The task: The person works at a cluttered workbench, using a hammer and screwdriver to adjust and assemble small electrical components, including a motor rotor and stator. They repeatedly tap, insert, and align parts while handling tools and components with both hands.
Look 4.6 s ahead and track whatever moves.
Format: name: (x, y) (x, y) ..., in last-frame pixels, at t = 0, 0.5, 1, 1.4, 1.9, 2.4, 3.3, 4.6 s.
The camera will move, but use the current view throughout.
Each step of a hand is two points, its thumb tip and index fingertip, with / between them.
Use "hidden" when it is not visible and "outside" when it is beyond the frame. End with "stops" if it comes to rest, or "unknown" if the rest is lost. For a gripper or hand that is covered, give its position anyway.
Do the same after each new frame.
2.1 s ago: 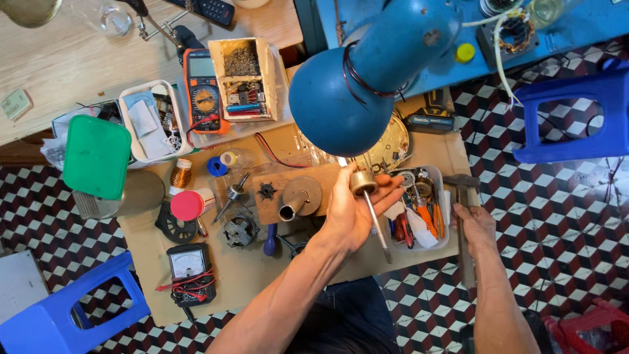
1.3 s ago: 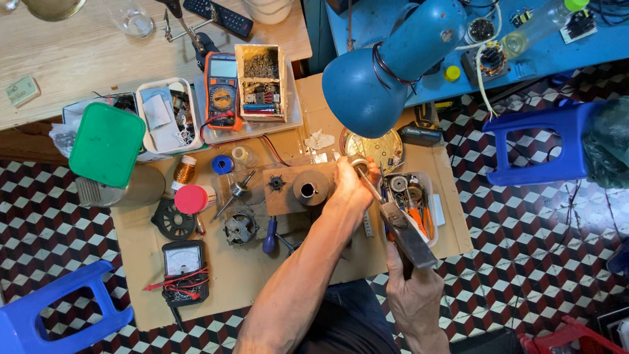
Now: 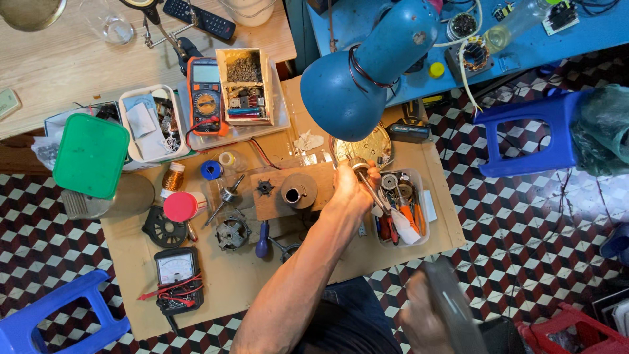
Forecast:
hammer with wooden handle: (444, 305) (457, 261) (453, 204) (432, 209) stops
brass-toned motor rotor on a steel shaft: (360, 168) (357, 183) (364, 186) (364, 168) (363, 173) (364, 176) (366, 192) (374, 202)
left hand: (345, 160)/(362, 162) (347, 167)/(360, 174) (371, 185)/(366, 171) (353, 162)/(361, 152) (370, 183)/(357, 160) (376, 190)/(359, 164) (353, 186)/(367, 173) (361, 229)/(358, 205)
right hand: (417, 279)/(414, 276) (452, 243)/(455, 253) (446, 205)/(457, 194) (418, 188)/(411, 182) (378, 161)/(370, 157) (380, 164)/(370, 163) (382, 180)/(376, 174) (390, 191)/(383, 191)

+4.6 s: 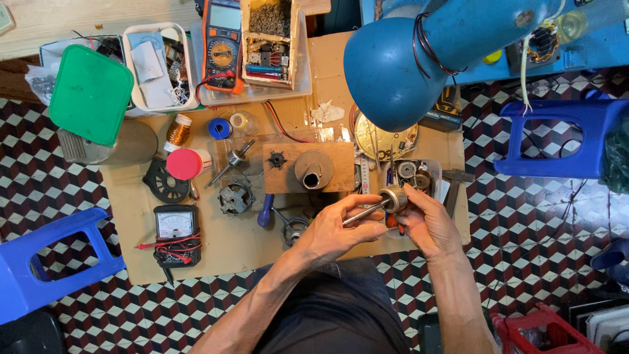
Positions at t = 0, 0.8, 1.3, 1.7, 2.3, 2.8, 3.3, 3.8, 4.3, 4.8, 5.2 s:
brass-toned motor rotor on a steel shaft: (393, 199) (380, 218) (353, 228) (344, 246) (348, 247) (370, 236) (376, 248) (356, 227) (248, 177) (261, 156) (318, 243)
left hand: (378, 229)/(377, 201) (367, 223)/(373, 206) (340, 237)/(336, 226) (327, 246)/(333, 238) (334, 238)/(342, 237) (352, 237)/(360, 231) (356, 248)/(366, 238) (336, 223)/(343, 225) (265, 164)/(262, 158) (279, 152)/(266, 145) (343, 233)/(334, 223)
right hand: (412, 189)/(404, 187) (397, 222)/(394, 213) (372, 224)/(361, 224) (370, 243)/(360, 273) (373, 274)/(371, 264) (403, 237)/(397, 258) (402, 250)/(400, 266) (388, 219)/(395, 251) (320, 221)/(322, 214) (358, 226)/(358, 229) (355, 216)/(333, 222)

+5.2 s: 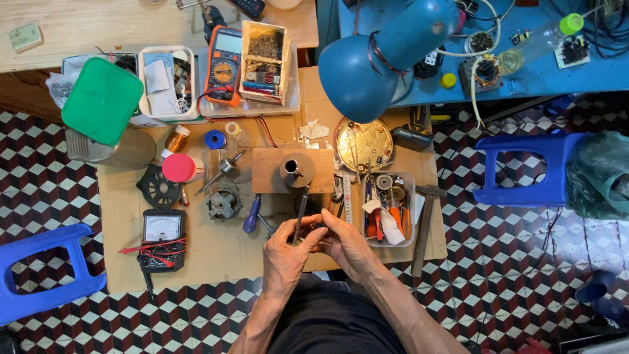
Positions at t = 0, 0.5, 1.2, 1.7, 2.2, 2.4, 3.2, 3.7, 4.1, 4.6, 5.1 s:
brass-toned motor rotor on a steel shaft: (295, 240) (298, 263) (307, 252) (303, 249) (304, 252) (305, 253) (304, 250) (304, 253) (284, 261) (243, 279) (243, 266)
left hand: (318, 231)/(310, 223) (314, 248)/(304, 244) (319, 246)/(309, 234) (313, 242)/(305, 230) (315, 249)/(308, 234) (315, 251)/(310, 237) (317, 249)/(312, 236) (316, 253)/(311, 239) (293, 262)/(288, 255) (246, 269)/(246, 272) (244, 256)/(242, 254)
right hand: (330, 217)/(311, 224) (387, 152)/(391, 144) (378, 131)/(372, 130) (384, 135)/(378, 129) (379, 128)/(376, 130) (386, 144)/(386, 143) (381, 145)/(375, 147) (377, 146)/(377, 142) (370, 140)/(372, 134) (372, 144)/(375, 137) (358, 187)/(358, 179)

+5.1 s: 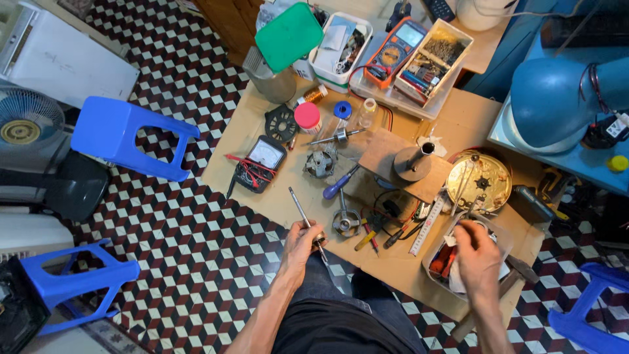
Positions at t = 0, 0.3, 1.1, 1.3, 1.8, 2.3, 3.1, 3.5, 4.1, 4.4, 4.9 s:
brass-toned motor rotor on a steel shaft: (313, 234) (343, 213) (374, 305) (365, 317) (354, 294) (403, 310) (489, 298) (483, 285) (484, 272) (488, 270) (490, 276)
silver motor rotor on a steel shaft: (341, 136) (341, 136) (342, 142) (344, 143) (331, 164) (383, 257) (460, 259) (454, 251) (462, 237) (467, 227) (468, 233)
left hand: (319, 226)/(316, 224) (346, 203)/(343, 204) (336, 149)/(338, 137) (339, 152)/(339, 142) (324, 169)/(326, 161) (366, 250)/(374, 243) (440, 255)/(437, 246) (434, 249)/(436, 238) (421, 218)/(424, 206) (406, 195)/(414, 190) (412, 194)/(424, 192)
right hand: (457, 230)/(459, 223) (342, 227)/(356, 208) (363, 300)/(379, 300) (357, 315)/(372, 312) (350, 292)/(354, 285) (415, 280)/(405, 279) (491, 266)/(474, 275) (483, 258)/(466, 260) (489, 238)/(470, 240) (500, 244)/(483, 241) (496, 253)/(487, 249)

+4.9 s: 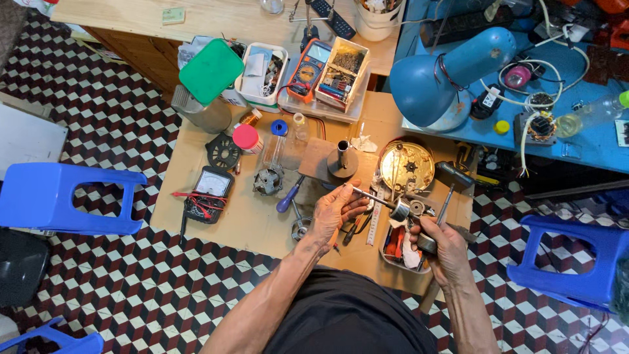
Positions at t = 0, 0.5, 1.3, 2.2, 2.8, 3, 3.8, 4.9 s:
brass-toned motor rotor on a steel shaft: (428, 242) (427, 246) (421, 240) (417, 239) (413, 238) (414, 238) (410, 239) (404, 243)
silver motor rotor on a steel shaft: (400, 209) (398, 215) (382, 211) (382, 210) (377, 210) (377, 210) (376, 211) (366, 221)
left hand: (347, 187)/(359, 184) (366, 198)/(378, 195) (352, 201)/(361, 200) (350, 196)/(354, 200) (348, 193)/(348, 199) (344, 195)/(355, 195) (376, 216)/(368, 201) (366, 218)/(370, 214)
right hand: (427, 221)/(421, 220) (422, 225)/(418, 221) (423, 218)/(409, 214) (417, 219)/(408, 214) (412, 218)/(402, 213) (413, 218)/(404, 213) (408, 221)/(399, 215) (400, 225)/(396, 223)

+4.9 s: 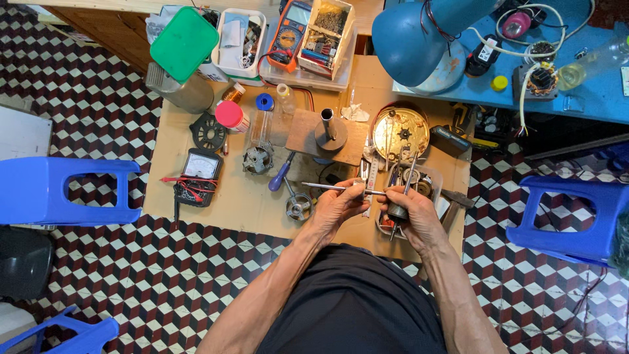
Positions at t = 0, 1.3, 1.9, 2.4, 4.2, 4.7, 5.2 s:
brass-toned motor rotor on a steel shaft: (398, 210) (407, 206) (413, 212) (404, 215) hidden hidden (310, 178)
silver motor rotor on a steel shaft: (358, 191) (354, 201) (386, 209) (381, 212) (229, 130) (249, 42) (258, 49)
left hand: (357, 187)/(362, 183) (356, 203)/(360, 200) (386, 212)/(388, 205) (384, 219)/(379, 203) (237, 128)/(233, 124) (257, 40)/(249, 32) (264, 47)/(255, 43)
right hand: (393, 192)/(389, 190) (424, 180)/(395, 183) (420, 196)/(405, 197) (413, 212)/(403, 198) unknown

